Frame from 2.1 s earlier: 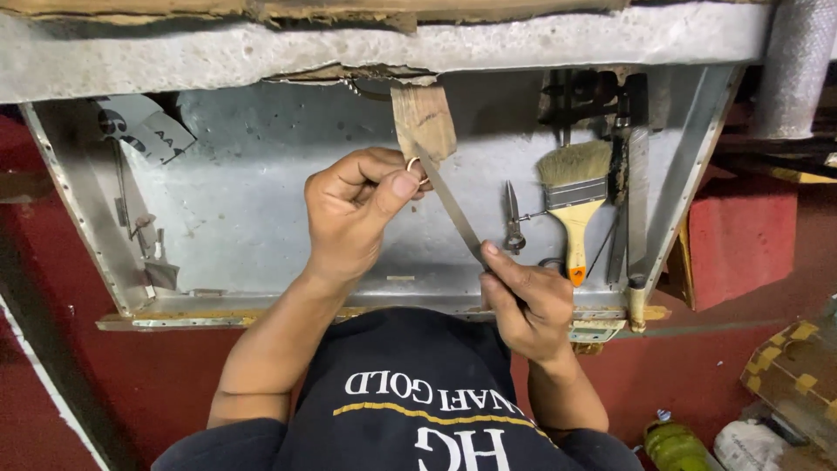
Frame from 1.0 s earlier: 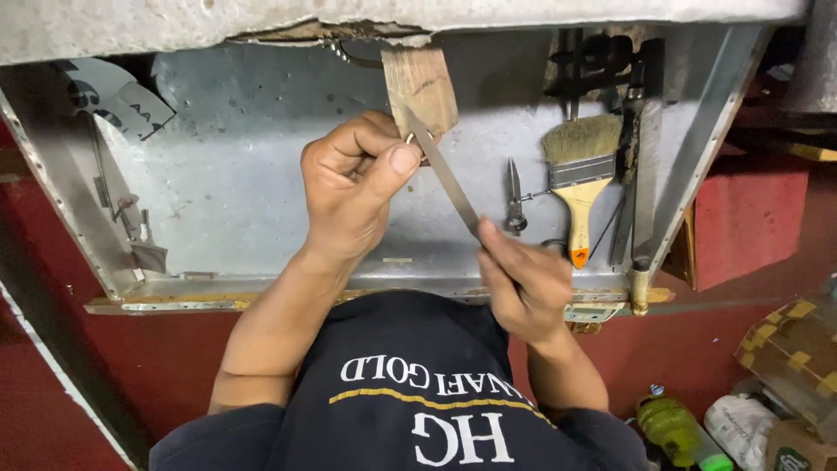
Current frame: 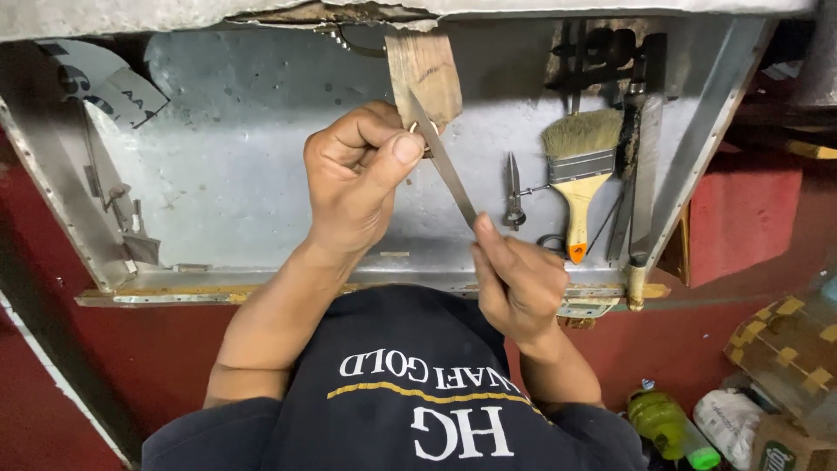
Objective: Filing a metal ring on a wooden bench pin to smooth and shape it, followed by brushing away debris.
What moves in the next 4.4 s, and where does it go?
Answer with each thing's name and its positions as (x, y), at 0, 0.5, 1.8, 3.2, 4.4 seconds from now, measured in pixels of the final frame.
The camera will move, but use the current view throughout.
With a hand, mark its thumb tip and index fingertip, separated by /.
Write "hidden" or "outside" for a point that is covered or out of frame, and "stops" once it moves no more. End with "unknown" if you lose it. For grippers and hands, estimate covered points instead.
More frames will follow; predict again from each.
pointed metal hand file: (450, 175) (446, 174) (442, 171) (426, 145) (460, 186)
right hand: (485, 244)/(479, 224) (480, 244)/(475, 222) (481, 236)/(476, 217) (473, 226)/(465, 205) (482, 249)/(479, 226)

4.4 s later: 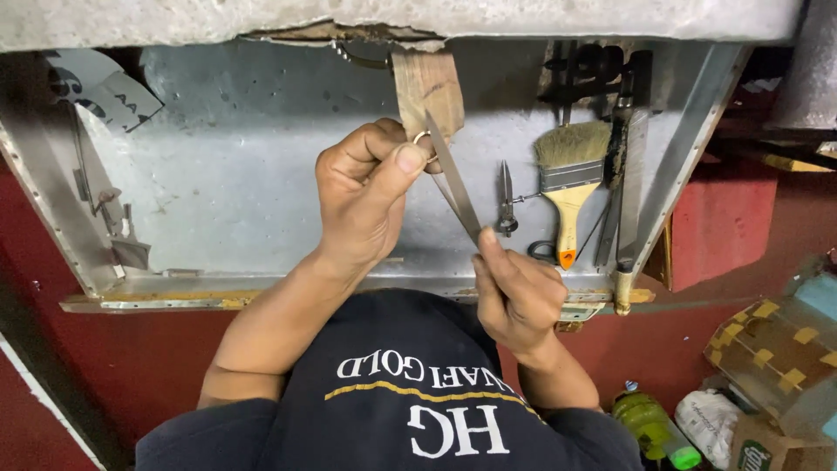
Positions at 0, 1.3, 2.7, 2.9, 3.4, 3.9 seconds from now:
gold ring: (426, 145) (427, 148) (450, 250) (455, 255) (460, 259) (433, 258)
pointed metal hand file: (459, 191) (465, 189) (464, 177) (525, 210) (566, 190) (566, 161)
left hand: (418, 154)/(415, 175) (420, 151)/(409, 172) (448, 251)/(438, 250) (444, 259)/(446, 245) (447, 270)/(452, 265) (443, 268)/(408, 244)
right hand: (480, 253)/(478, 231) (493, 244)/(486, 227) (448, 252)/(450, 240) (462, 254)/(467, 242) (471, 250)/(479, 235) (488, 225)/(497, 210)

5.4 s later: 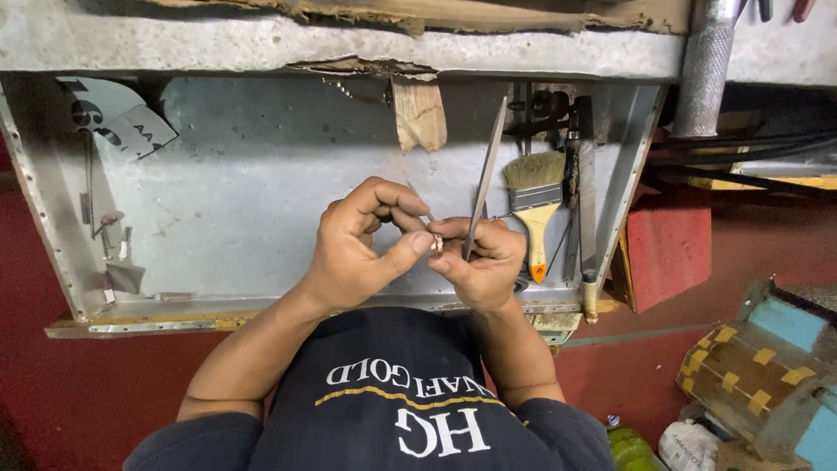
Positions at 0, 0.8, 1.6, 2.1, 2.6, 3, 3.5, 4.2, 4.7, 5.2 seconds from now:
gold ring: (437, 243) (443, 248) (442, 249) (414, 198) (414, 158) stops
pointed metal hand file: (485, 181) (515, 178) (494, 172) (444, 149) (442, 189) (449, 192) (422, 169) (432, 177) (442, 189) (432, 183)
left hand: (425, 235)/(420, 208) (437, 246)/(437, 245) (429, 238)/(435, 240) (408, 205)/(416, 202) (401, 166)/(407, 167) (410, 163)/(413, 166) (408, 161)/(413, 164) (412, 165)/(415, 163) (413, 164)/(415, 166) (409, 161)/(412, 172)
right hand: (426, 257)/(434, 229) (444, 248)/(447, 234) (437, 261)/(443, 231) (458, 236)/(457, 211) (477, 258)/(475, 246) (475, 252)/(473, 243) (456, 238)/(451, 229) (457, 239)/(455, 230) (466, 244)/(462, 237) (464, 241)/(462, 233)

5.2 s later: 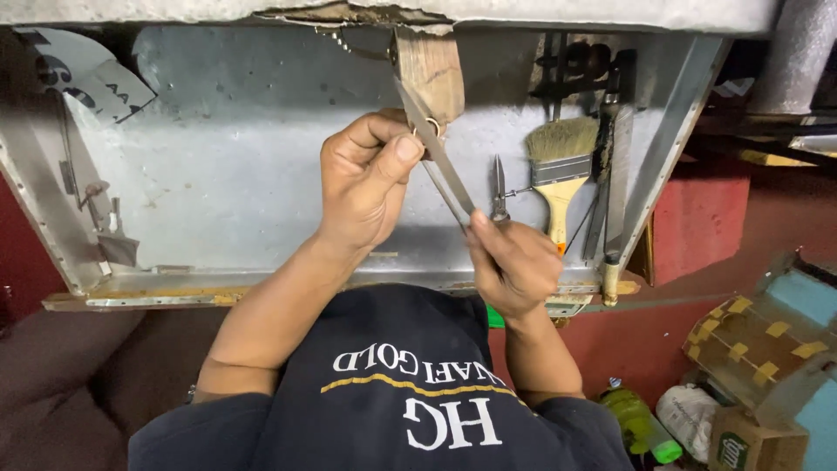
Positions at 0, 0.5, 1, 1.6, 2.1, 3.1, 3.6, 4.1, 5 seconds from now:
pointed metal hand file: (442, 161) (454, 167) (431, 146) (458, 175) (436, 146) (436, 154) (448, 169) (441, 166) (436, 152)
right hand: (476, 226)/(474, 219) (478, 227)/(478, 219) (469, 212)/(463, 210) (478, 229)/(476, 225) (469, 220)/(466, 217) (473, 222)/(471, 220) (478, 229)/(475, 225) (474, 234)/(474, 219) (473, 223)/(466, 203)

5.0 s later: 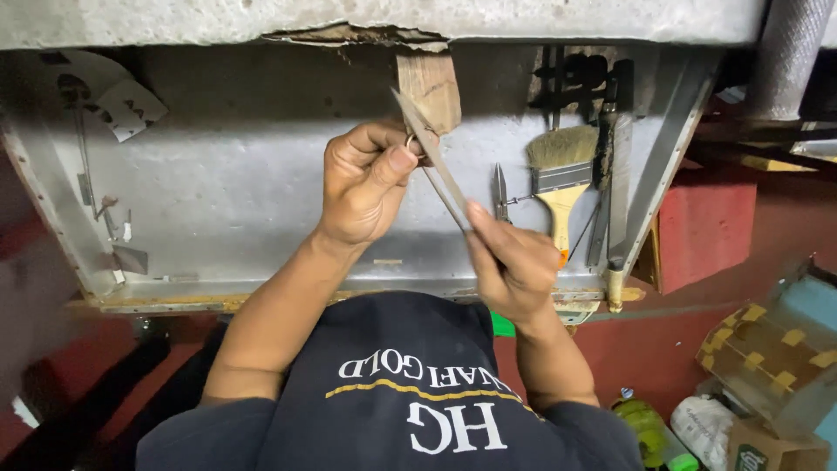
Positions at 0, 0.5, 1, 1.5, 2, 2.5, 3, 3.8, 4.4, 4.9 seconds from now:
pointed metal hand file: (437, 160) (396, 144) (455, 178) (457, 194) (413, 142) (422, 150) (437, 159) (454, 175) (424, 143) (421, 135)
right hand: (473, 228)/(466, 208) (457, 221)/(447, 201) (483, 239)/(479, 223) (484, 249)/(478, 231) (463, 223)/(452, 208) (466, 229)/(463, 198) (476, 217)/(461, 196) (483, 222)/(474, 203) (465, 209)/(455, 185) (467, 205)/(456, 181)

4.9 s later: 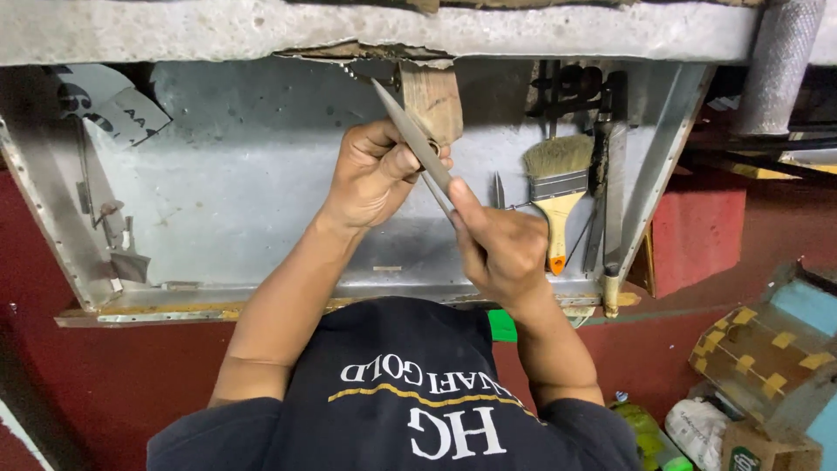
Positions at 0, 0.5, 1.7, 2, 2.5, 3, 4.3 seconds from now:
gold ring: (429, 149) (429, 149) (419, 157) (423, 161) (423, 155) (425, 150) (418, 351)
pointed metal hand file: (420, 145) (411, 142) (443, 185) (457, 194) (432, 168) (407, 136) (613, 212)
paintbrush with orange-tipped handle: (557, 194) (557, 194) (557, 194) (557, 194) (557, 194) (557, 194) (563, 231)
left hand: (416, 153)/(420, 156) (418, 153)/(425, 153) (421, 169)/(417, 159) (414, 163)/(417, 165) (414, 157)/(414, 164) (411, 156)/(413, 164) (426, 355)/(419, 356)
right hand: (465, 213)/(454, 190) (465, 210)/(450, 190) (475, 241)/(466, 227) (485, 241)/(475, 232) (474, 225)/(463, 215) (459, 208)/(448, 196) (579, 260)/(607, 260)

